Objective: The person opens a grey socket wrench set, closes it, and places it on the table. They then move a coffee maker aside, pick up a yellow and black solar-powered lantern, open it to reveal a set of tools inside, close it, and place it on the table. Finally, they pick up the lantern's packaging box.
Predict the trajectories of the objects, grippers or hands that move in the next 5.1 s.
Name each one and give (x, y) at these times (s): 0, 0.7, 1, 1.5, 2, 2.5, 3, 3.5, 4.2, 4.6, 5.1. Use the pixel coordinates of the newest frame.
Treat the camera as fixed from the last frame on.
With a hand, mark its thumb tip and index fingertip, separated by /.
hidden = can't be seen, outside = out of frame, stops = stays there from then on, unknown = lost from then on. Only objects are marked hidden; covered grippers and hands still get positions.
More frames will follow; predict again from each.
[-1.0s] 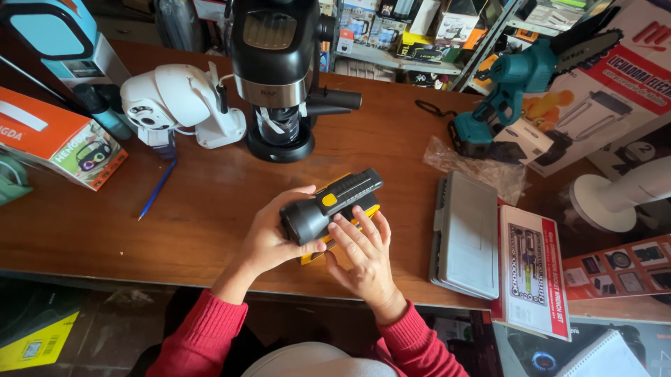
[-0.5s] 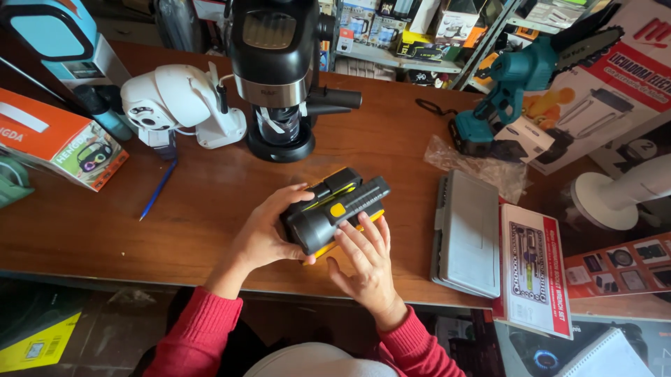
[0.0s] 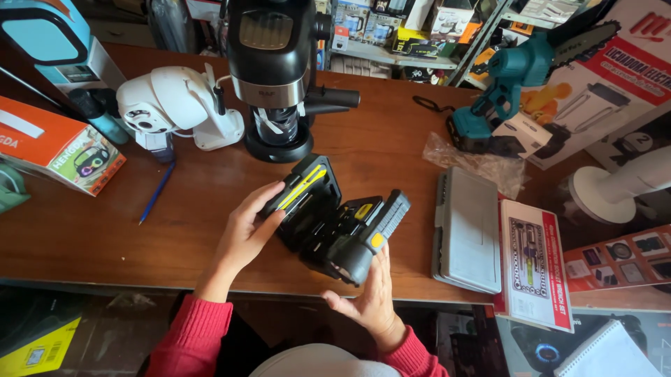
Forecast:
black and yellow lantern toolkit: (331, 225) (322, 222) (329, 218) (333, 211) (336, 209) (341, 206) stops
orange and white solar lamp box: (623, 261) (623, 261) (623, 261) (623, 261) (623, 261) (623, 261) (623, 261) outside outside (358, 292) (313, 290)
left hand: (281, 213)/(283, 185) (256, 256)/(239, 222) (263, 281)/(246, 254) (284, 306)/(280, 267) (295, 302)/(309, 274) (291, 314)/(313, 284) (264, 285)/(285, 276) (263, 298)/(290, 273) (272, 314)/(281, 258) (278, 323)/(259, 233) (260, 333)/(261, 260)
right hand: (323, 294)/(365, 244) (377, 244)/(393, 224) (402, 219)/(407, 202) (386, 179)/(389, 188) (390, 175)/(389, 173) (416, 227)/(435, 205) (631, 255)/outside (652, 254)/outside (605, 317)/outside (452, 306)/(484, 227) (393, 239)/(394, 198)

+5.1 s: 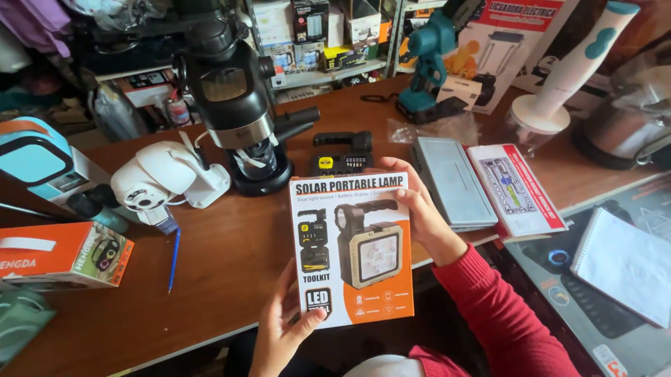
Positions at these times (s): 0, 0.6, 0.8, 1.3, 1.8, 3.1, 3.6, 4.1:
orange and white solar lamp box: (352, 249) (317, 277) (262, 280) (276, 257) (257, 239) (283, 229) (285, 224) (287, 219)
left hand: (323, 312)/(298, 259) (304, 332)/(294, 304) (273, 329)/(252, 307) (262, 283)/(213, 275) (252, 261)/(208, 267) (238, 257)/(222, 255) unknown
right hand: (396, 190)/(383, 163) (393, 293)/(364, 215) (371, 286)/(355, 216) (358, 245)/(351, 199) (332, 223)/(341, 181) (408, 233)/(405, 220) unknown

